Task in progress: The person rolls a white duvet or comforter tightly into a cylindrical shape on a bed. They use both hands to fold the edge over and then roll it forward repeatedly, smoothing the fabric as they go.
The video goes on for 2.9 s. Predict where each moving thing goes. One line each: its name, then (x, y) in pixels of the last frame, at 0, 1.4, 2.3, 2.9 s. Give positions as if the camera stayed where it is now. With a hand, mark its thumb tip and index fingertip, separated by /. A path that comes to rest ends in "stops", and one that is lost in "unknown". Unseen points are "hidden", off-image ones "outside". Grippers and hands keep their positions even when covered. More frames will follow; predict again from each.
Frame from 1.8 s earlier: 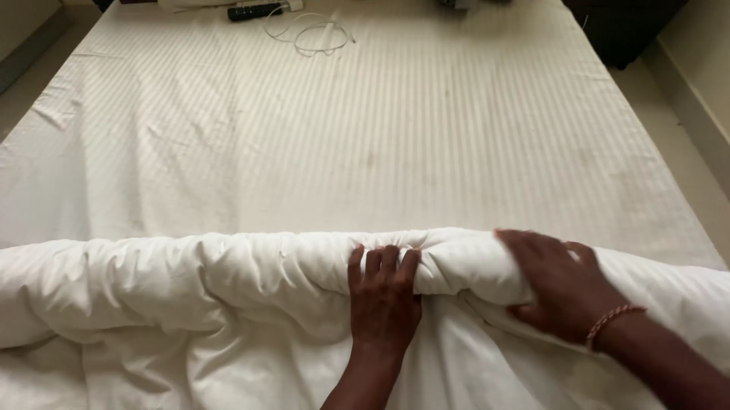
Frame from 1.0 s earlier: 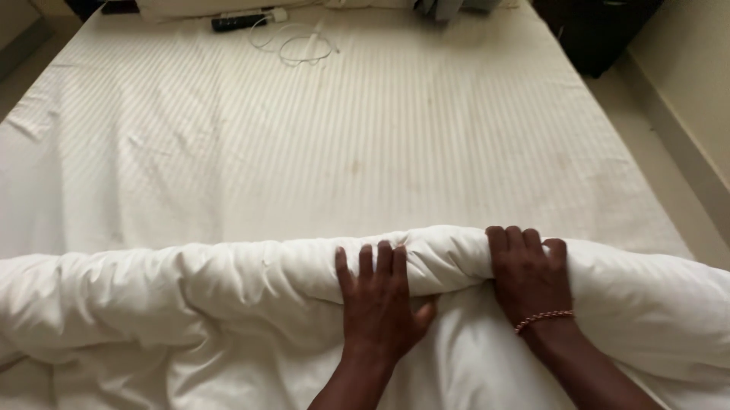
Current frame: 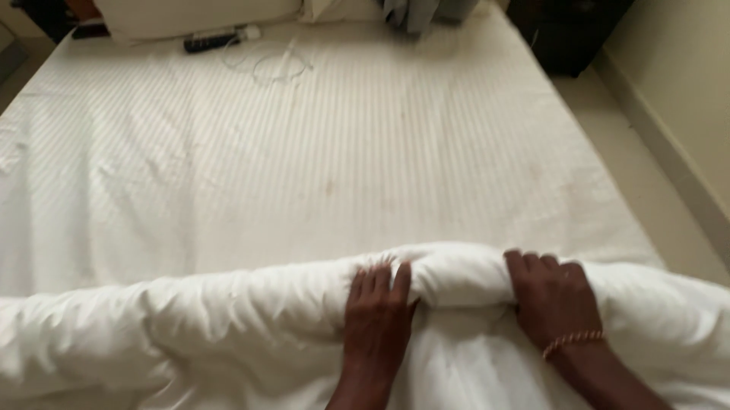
white duvet: (291, 330) (292, 312) (297, 315) (304, 323)
left hand: (419, 299)/(402, 262) (431, 277)/(427, 246) (429, 273)/(427, 253) (431, 274)/(431, 252)
right hand: (521, 283)/(519, 263) (513, 264)/(504, 250) (507, 275)/(497, 239) (550, 284)/(553, 246)

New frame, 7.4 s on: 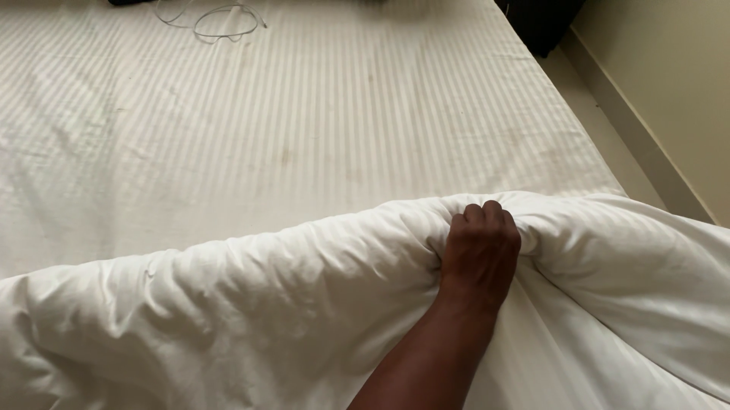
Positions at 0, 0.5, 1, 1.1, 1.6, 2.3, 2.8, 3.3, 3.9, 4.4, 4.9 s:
white duvet: (285, 305) (295, 294) (284, 294) (285, 296) (298, 291) (259, 294) (250, 296) (240, 302) (217, 307) (213, 337) (188, 354)
left hand: (493, 239)/(492, 238) (494, 231)/(495, 224) (492, 230)/(490, 223) (492, 234)/(490, 222) (498, 242)/(488, 193) (248, 280)/(246, 228) (232, 278)/(240, 267) (248, 274)/(246, 265) (147, 306)/(148, 248) (122, 314)/(127, 275) (99, 356)/(97, 345)

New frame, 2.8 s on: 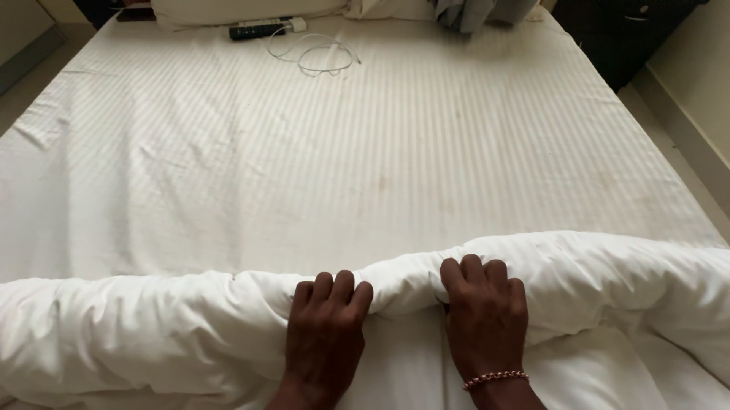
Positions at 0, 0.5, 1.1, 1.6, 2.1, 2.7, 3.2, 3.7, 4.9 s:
white duvet: (365, 330) (354, 335) (337, 339) (332, 369) (316, 385) (288, 378) (266, 361) (262, 353) (272, 327)
left hand: (349, 311)/(358, 301) (360, 307)/(359, 299) (279, 333)/(281, 277) (251, 337)/(255, 299) (236, 378)/(238, 368) (243, 371)/(243, 358) (234, 378)/(238, 323) (174, 355)/(182, 299) (174, 340)/(176, 319)
right hand: (463, 295)/(454, 280) (385, 307)/(373, 264) (388, 303)/(386, 295) (388, 312)/(384, 307) (387, 327)/(381, 312) (290, 364)/(272, 322) (294, 347)/(289, 327) (301, 338)/(292, 323) (213, 323)/(197, 284)

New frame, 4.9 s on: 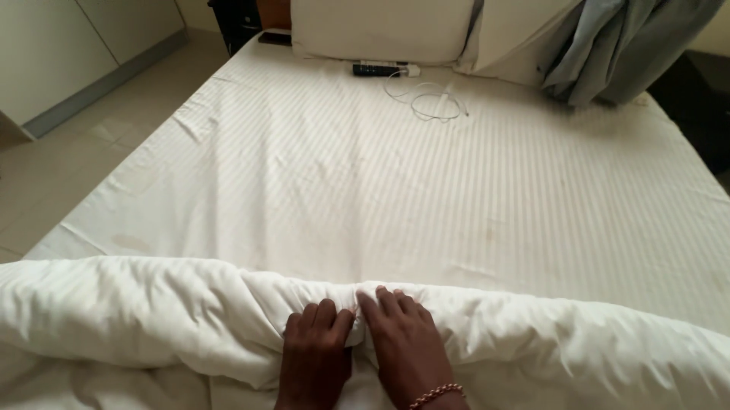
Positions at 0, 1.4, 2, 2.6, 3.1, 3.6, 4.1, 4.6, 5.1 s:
white duvet: (433, 344) (446, 336) (429, 331) (414, 321) (417, 321) (417, 313) (415, 318) stops
left hand: (343, 333)/(348, 316) (237, 265)/(243, 259) (235, 298)/(234, 296) (218, 315)/(236, 260) (138, 297)/(155, 257) (143, 248)/(143, 249) (109, 260)/(125, 248) (44, 298)/(73, 232) (39, 295)/(41, 262)
right hand: (382, 328)/(372, 292) (381, 322)/(388, 315) (344, 331)/(362, 274) (309, 302)/(306, 268) stops

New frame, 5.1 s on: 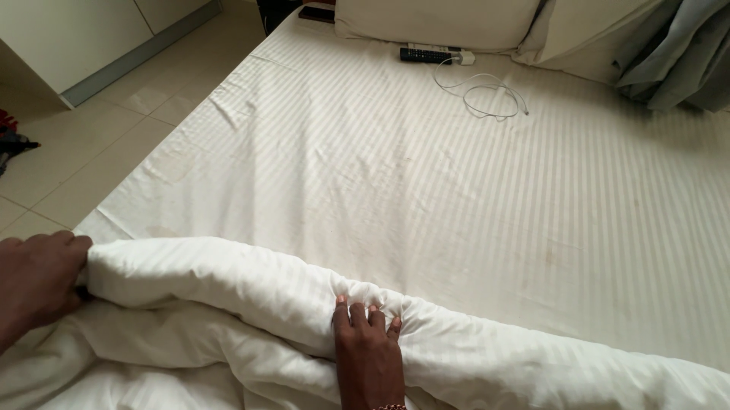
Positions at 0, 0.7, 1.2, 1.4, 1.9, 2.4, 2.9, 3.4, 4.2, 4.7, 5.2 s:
white duvet: (462, 359) (458, 363) (458, 369) (458, 376) (445, 366) (444, 363) (457, 359) (465, 356) (467, 359) (465, 360) (467, 367)
left hand: (80, 293)/(82, 259) (94, 270)/(105, 225) (275, 279)/(277, 257) (304, 314)/(307, 261) (298, 291)/(300, 283) (299, 286)/(297, 290) (302, 293)/(301, 291) (307, 296)/(305, 292) (325, 298)/(319, 269) (378, 315)/(382, 296) (378, 323)/(380, 314)
right hand: (347, 331)/(347, 291) (348, 328)/(348, 295) (346, 328)/(346, 301) (345, 331)/(346, 302) (351, 307)/(349, 293) (390, 335)/(413, 285) (413, 342)/(431, 309) (428, 329)/(431, 311) (419, 321)/(418, 315) (420, 323)/(418, 317) (450, 387)/(448, 307)

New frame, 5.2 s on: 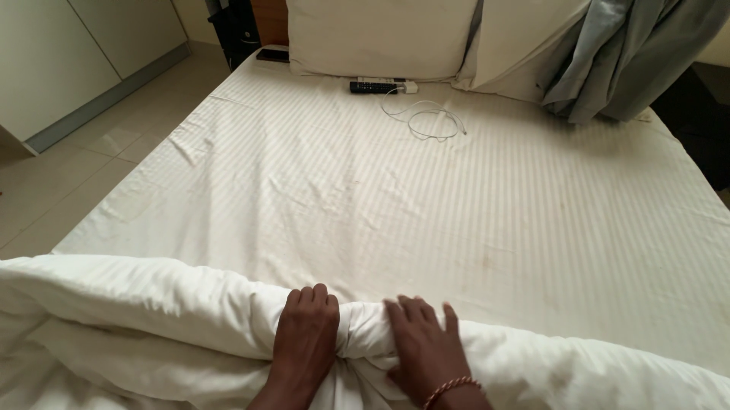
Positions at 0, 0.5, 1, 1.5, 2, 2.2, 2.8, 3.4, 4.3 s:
white duvet: (405, 359) (404, 367) (410, 361) (408, 359) (406, 369) (407, 370) (405, 367) (408, 372) (422, 367)
left hand: (322, 326)/(324, 318) (318, 341)/(319, 333) (381, 356)/(362, 293) (378, 343)/(383, 319) (382, 332)/(385, 317) (384, 332)/(386, 318) (441, 362)/(432, 298) (429, 334)/(432, 324) (500, 368)/(500, 304)
right hand: (391, 380)/(385, 304) (408, 355)/(406, 326) (404, 333)/(405, 317) (416, 372)/(412, 306) (457, 382)/(461, 304) (467, 352)/(465, 321) (466, 336)/(463, 327) (501, 389)/(503, 314) (536, 343)/(537, 335)

